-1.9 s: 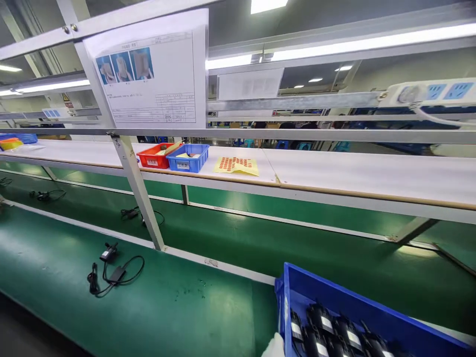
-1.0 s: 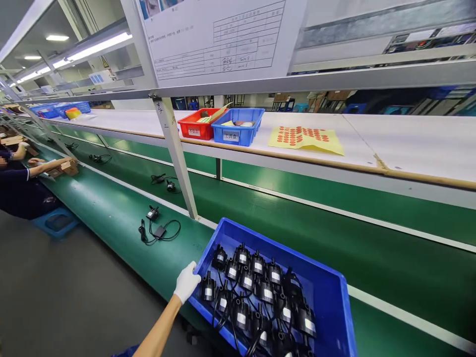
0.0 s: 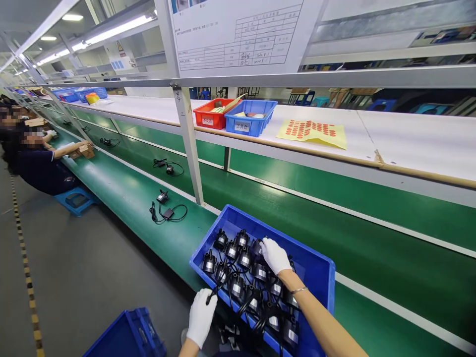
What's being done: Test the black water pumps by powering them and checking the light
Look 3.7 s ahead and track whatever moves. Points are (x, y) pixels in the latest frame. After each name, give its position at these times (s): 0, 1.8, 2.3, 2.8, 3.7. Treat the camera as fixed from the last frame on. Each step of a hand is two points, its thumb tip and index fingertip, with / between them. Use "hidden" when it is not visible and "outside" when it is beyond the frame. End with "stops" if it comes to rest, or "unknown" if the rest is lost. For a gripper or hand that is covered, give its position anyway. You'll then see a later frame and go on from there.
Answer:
black water pump with cable: (257, 250) (87, 350) outside outside outside
left hand: (212, 296)/(213, 297) (85, 334)/(95, 348) (79, 337)/(110, 352) outside/(107, 320) outside/(89, 321)

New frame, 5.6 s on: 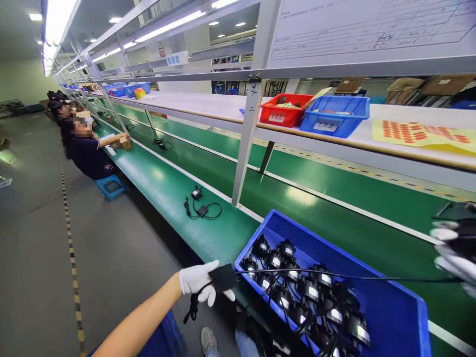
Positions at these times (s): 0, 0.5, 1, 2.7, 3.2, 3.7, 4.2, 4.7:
black water pump with cable: hidden (364, 189) (297, 195) (216, 216) stops
black water pump with cable: (286, 250) (286, 250) (286, 250) (225, 277) (217, 291) (234, 322) (239, 323) (224, 312)
left hand: (221, 259)/(228, 304) (290, 184)/(291, 181) (262, 202)/(260, 199) (207, 273)/(222, 278) (193, 284)/(224, 309) outside/(210, 294) outside/(200, 287) (199, 331)/(206, 297)

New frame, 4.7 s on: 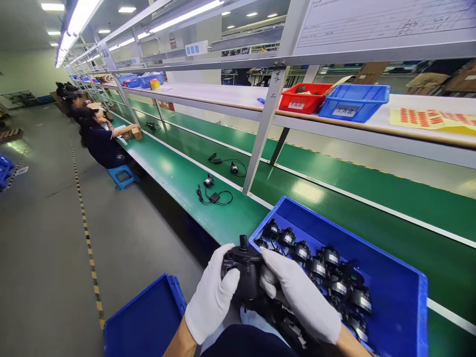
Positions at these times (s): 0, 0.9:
left hand: (235, 267)/(235, 249) (224, 263)/(226, 257)
right hand: (258, 245)/(270, 287) (243, 260)/(246, 273)

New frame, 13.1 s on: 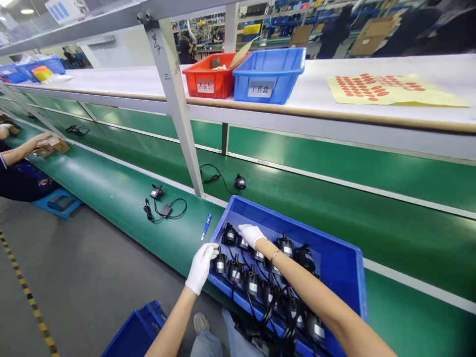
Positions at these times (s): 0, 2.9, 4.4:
black water pump with cable: (244, 241) outside outside

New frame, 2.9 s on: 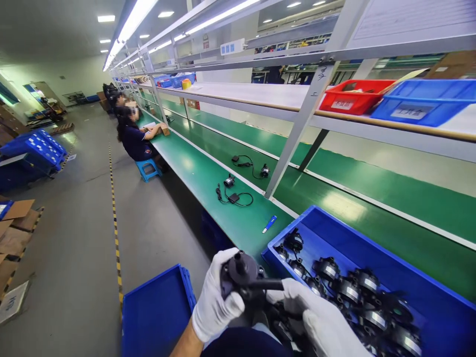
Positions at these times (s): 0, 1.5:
left hand: (240, 300)/(236, 252) (229, 264)/(239, 257)
right hand: (295, 307)/(266, 304) (259, 260)/(272, 305)

